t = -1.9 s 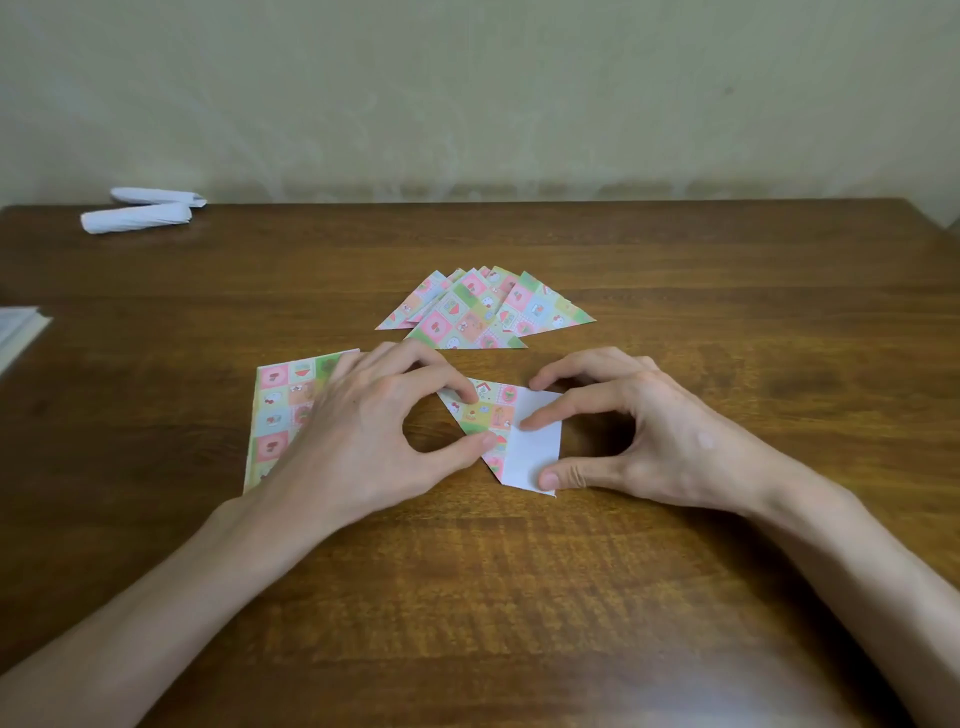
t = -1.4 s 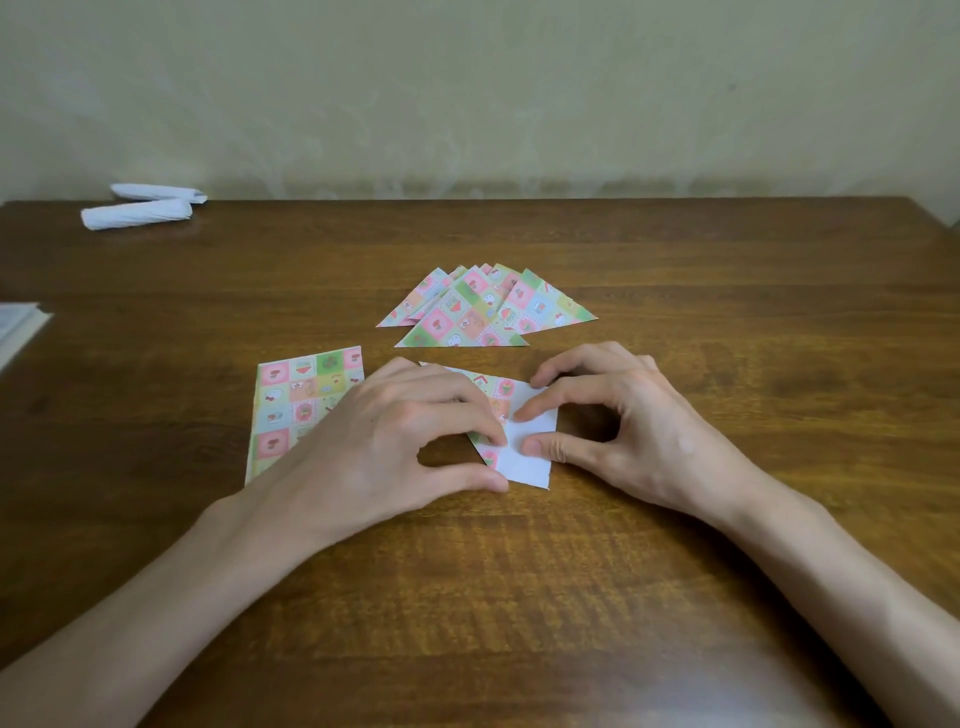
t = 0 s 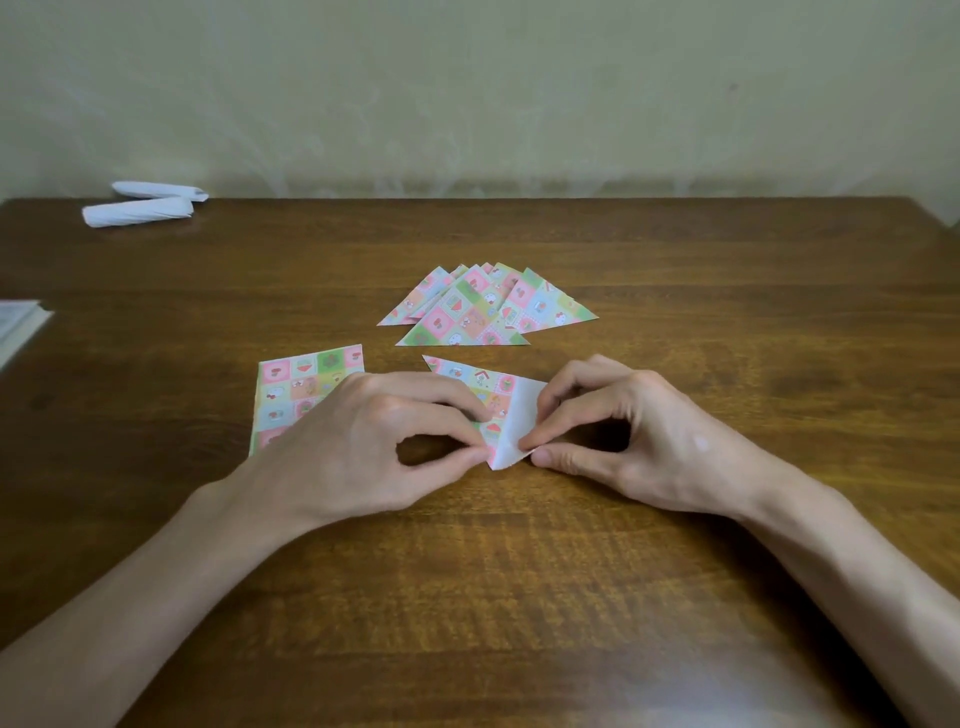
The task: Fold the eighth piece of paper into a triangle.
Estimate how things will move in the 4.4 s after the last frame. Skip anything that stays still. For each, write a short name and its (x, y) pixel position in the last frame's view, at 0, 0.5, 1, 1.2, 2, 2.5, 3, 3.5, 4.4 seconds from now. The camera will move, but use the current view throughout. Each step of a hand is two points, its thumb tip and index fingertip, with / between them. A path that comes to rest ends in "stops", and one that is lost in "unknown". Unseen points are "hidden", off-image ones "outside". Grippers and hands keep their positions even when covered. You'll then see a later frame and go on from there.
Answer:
left hand: (481, 449)/(482, 445) (479, 480)/(499, 462) (476, 483)/(502, 461) (473, 482)/(499, 461) (477, 486)/(506, 462) (479, 479)/(507, 459) (483, 472)/(510, 459) (519, 458)/(502, 436) (523, 449)/(506, 432)
right hand: (538, 461)/(521, 449) (535, 448)/(525, 441) (516, 444)/(516, 438) (516, 444)/(516, 437) (511, 443)/(524, 428) (511, 446)/(509, 433) (511, 448)/(512, 438) (512, 446)/(514, 438) (518, 447)/(512, 387)

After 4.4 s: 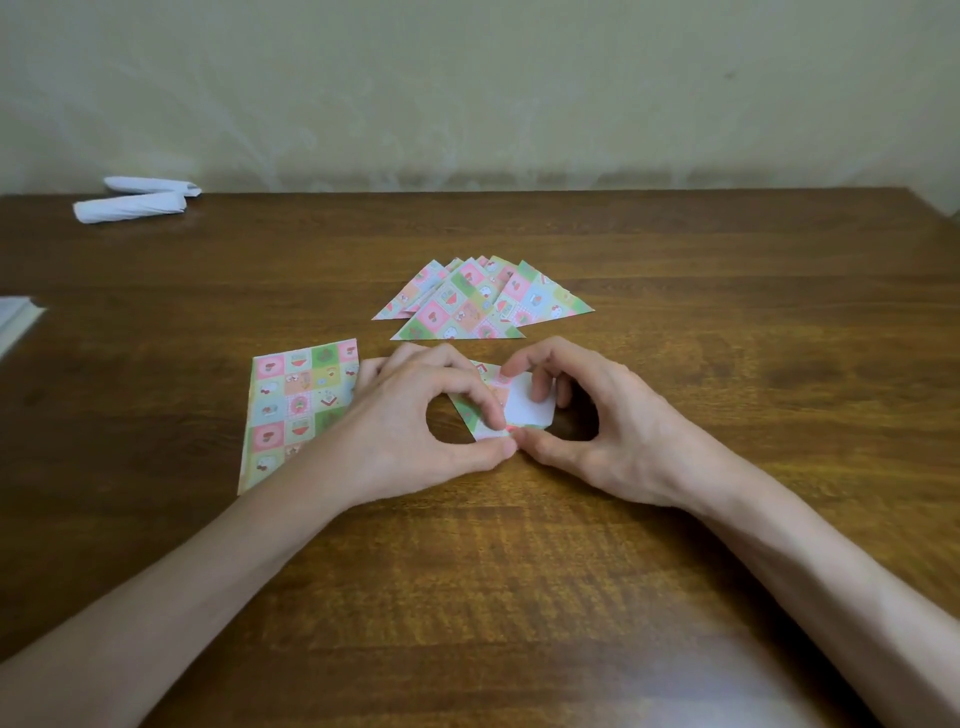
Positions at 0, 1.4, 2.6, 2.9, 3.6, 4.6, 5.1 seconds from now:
pastel patterned origami paper: (506, 398) (504, 400) (505, 401) (511, 403) (507, 423) (514, 447) (502, 425)
left hand: (518, 442)/(502, 425) (519, 446)/(503, 424) (507, 453)/(506, 430) (510, 444)/(518, 398) (505, 458)/(506, 342) (495, 448)/(502, 331) (468, 408)/(502, 332)
right hand: (513, 440)/(507, 380) (525, 436)/(514, 368) (553, 421)/(527, 356) (560, 386)/(539, 353) (516, 429)/(501, 342) (514, 404)/(514, 386) (481, 465)/(493, 407)

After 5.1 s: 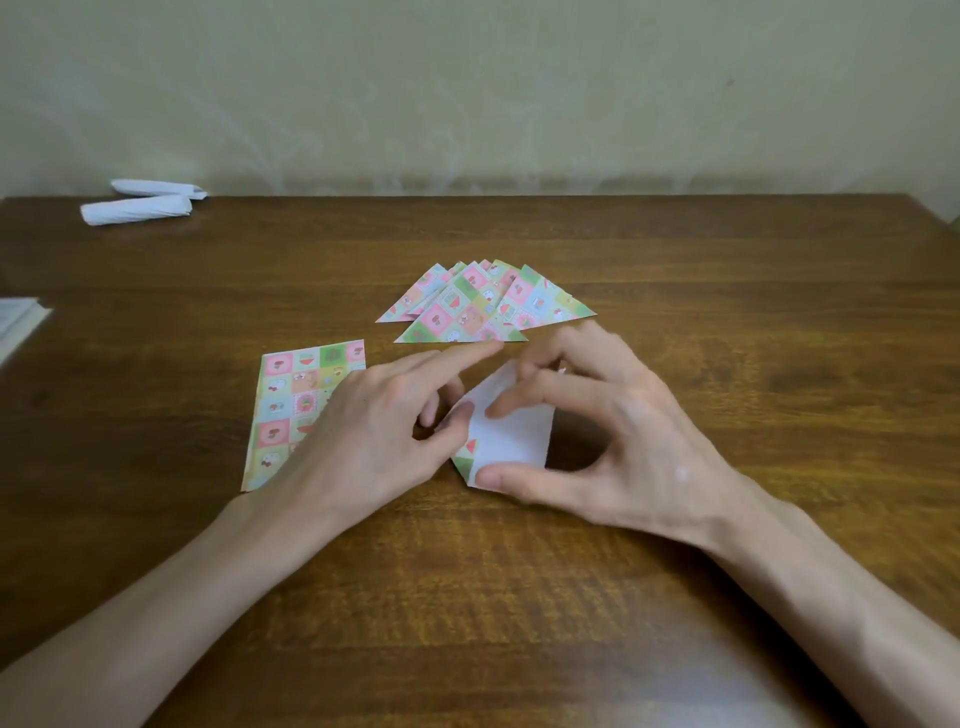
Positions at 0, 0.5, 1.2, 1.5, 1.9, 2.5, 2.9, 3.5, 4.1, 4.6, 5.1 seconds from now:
pastel patterned origami paper: (506, 428) (498, 405) (491, 387) stops
left hand: (471, 410)/(505, 335) (453, 393)/(478, 369) (473, 437)/(472, 429) (468, 432)/(464, 429) (475, 421)/(456, 421) (472, 421)/(464, 416) (467, 417)/(470, 407) (463, 406)/(468, 408) (469, 421)/(469, 411) (471, 424)/(472, 410) (475, 427)/(475, 411)
right hand: (484, 467)/(497, 409) (489, 492)/(481, 436) (492, 477)/(492, 424) (508, 429)/(507, 438) (505, 396)/(506, 408) (504, 401)/(502, 400) (505, 397)/(504, 399) (501, 399)/(498, 401) (506, 399)/(501, 390) (502, 397)/(509, 381) (502, 398)/(502, 394)

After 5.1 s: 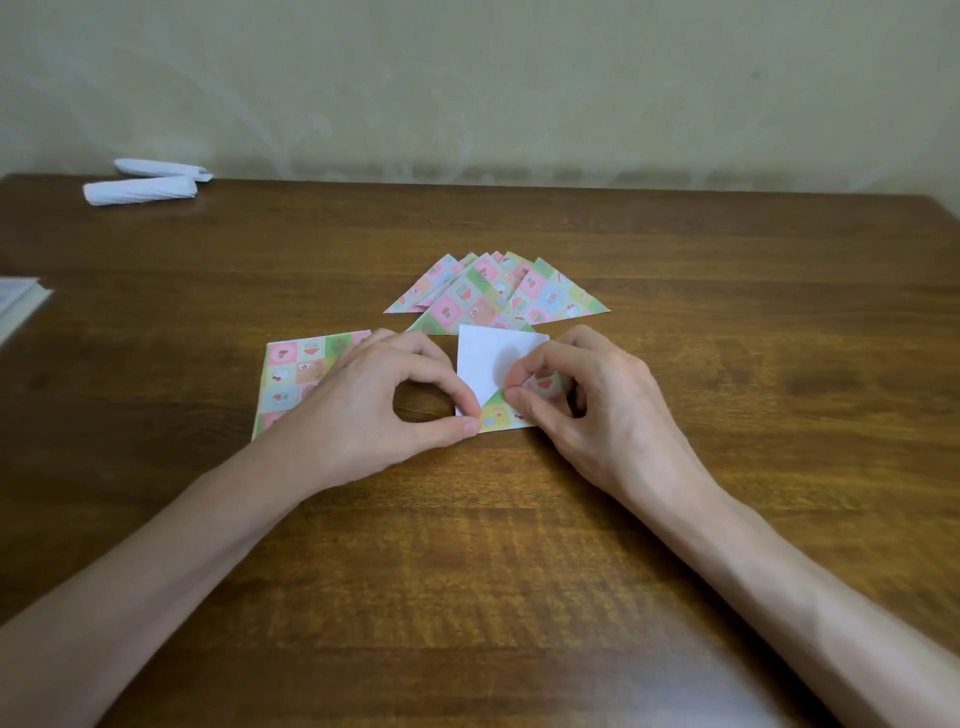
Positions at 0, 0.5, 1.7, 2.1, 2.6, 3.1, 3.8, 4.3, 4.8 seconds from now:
left hand: (486, 424)/(486, 408) (486, 418)/(484, 409) (478, 424)/(483, 410) (479, 427)/(484, 412) (482, 421)/(480, 416) (504, 413)/(487, 409) (515, 414)/(484, 409) (513, 415)/(484, 410) (483, 424)/(487, 410)
right hand: (513, 394)/(514, 390) (514, 398)/(514, 395) (480, 426)/(504, 395) (488, 427)/(501, 388) (501, 420)/(504, 348) (510, 420)/(509, 342) (543, 407)/(528, 324) (565, 411)/(537, 319) (541, 397)/(533, 332)

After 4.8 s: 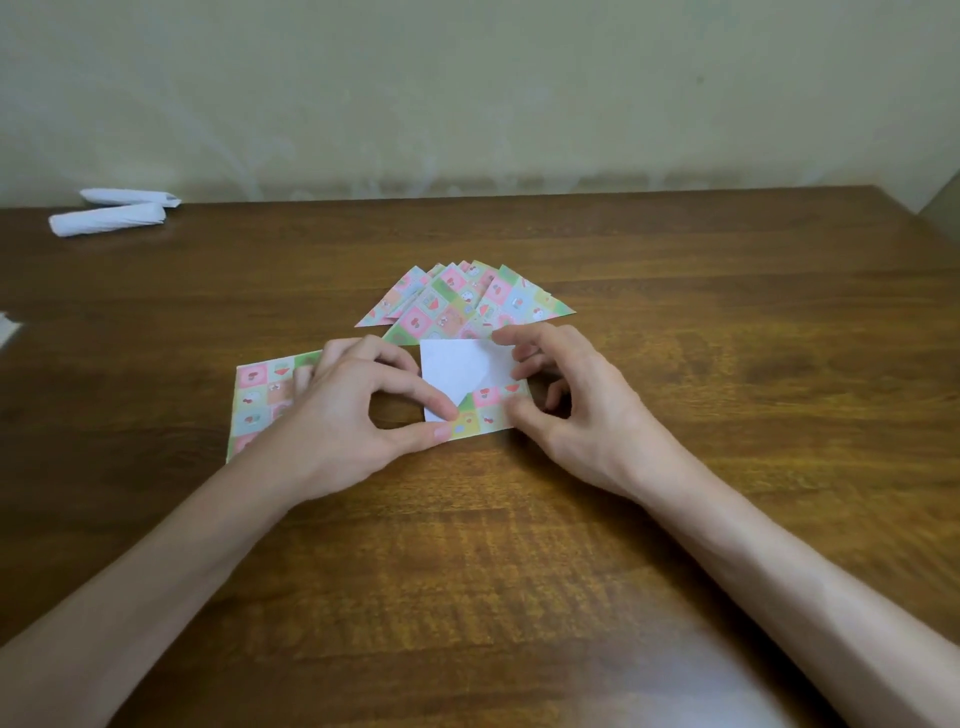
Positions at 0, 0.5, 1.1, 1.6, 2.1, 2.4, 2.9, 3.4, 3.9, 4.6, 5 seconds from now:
pastel patterned origami paper: (474, 389) (471, 389) (469, 389) (468, 390) (472, 389) (471, 390) (474, 387) (493, 413) (482, 433) (458, 406) (445, 415)
left hand: (454, 430)/(457, 416) (447, 432)/(459, 410) (447, 430)/(458, 412) (456, 426)/(455, 415) (466, 425)/(449, 419) (462, 425)/(448, 417) (461, 423)/(424, 379) (446, 401)/(441, 379) (472, 420)/(495, 414) (468, 405)/(465, 375) (458, 422)/(467, 362)
right hand: (510, 400)/(499, 338) (441, 436)/(465, 346) (442, 434)/(468, 332) (455, 427)/(474, 325) (496, 417)/(494, 311) (521, 412)/(503, 305) (522, 402)/(497, 331) (506, 379)/(513, 388) (552, 364)/(505, 355) (498, 401)/(490, 401) (485, 398)/(488, 399)

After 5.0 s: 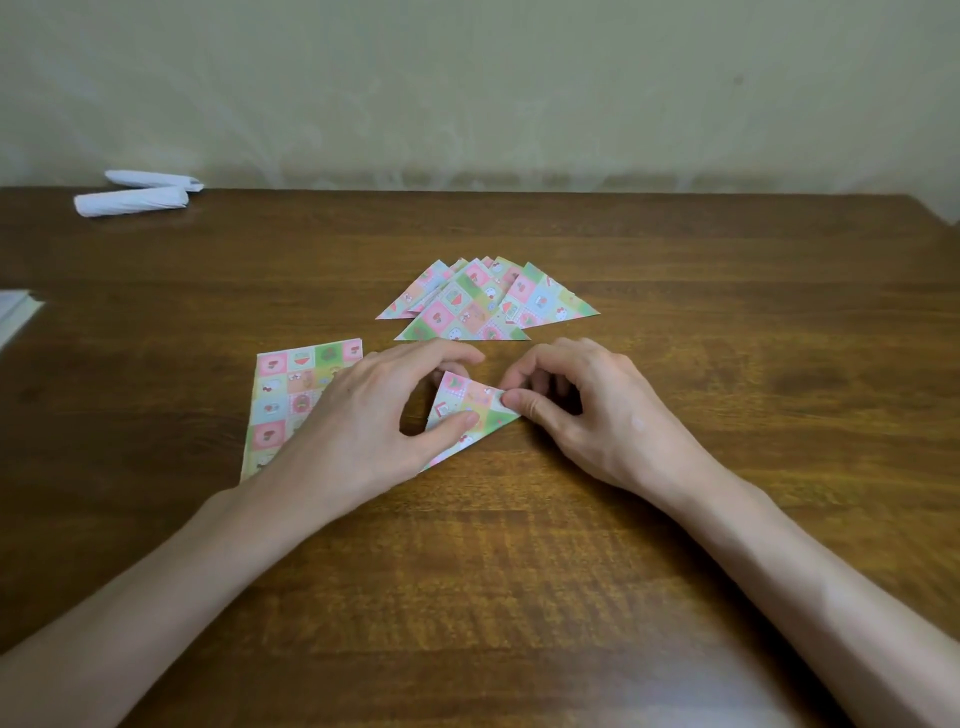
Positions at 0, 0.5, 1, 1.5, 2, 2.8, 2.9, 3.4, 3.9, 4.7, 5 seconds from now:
pastel patterned origami paper: (465, 413) (457, 418) (456, 422) (453, 438) stops
left hand: (478, 420)/(490, 360) (476, 426)/(483, 359) (473, 432)/(486, 388) (480, 420)/(488, 412) (481, 438)/(481, 399) (468, 419)/(476, 413) (465, 421)/(476, 413) (463, 428)/(475, 422) (471, 451)/(472, 428) (456, 488)/(473, 431) (468, 485)/(479, 427)
right hand: (506, 397)/(509, 398) (504, 408)/(504, 405) (521, 383)/(505, 385) (522, 407)/(510, 403) (518, 408)/(494, 412) (516, 406)/(487, 410) (515, 408)/(488, 409) (476, 416)/(491, 415) (470, 425)/(494, 414) (465, 458)/(497, 418) (460, 469)/(498, 419)

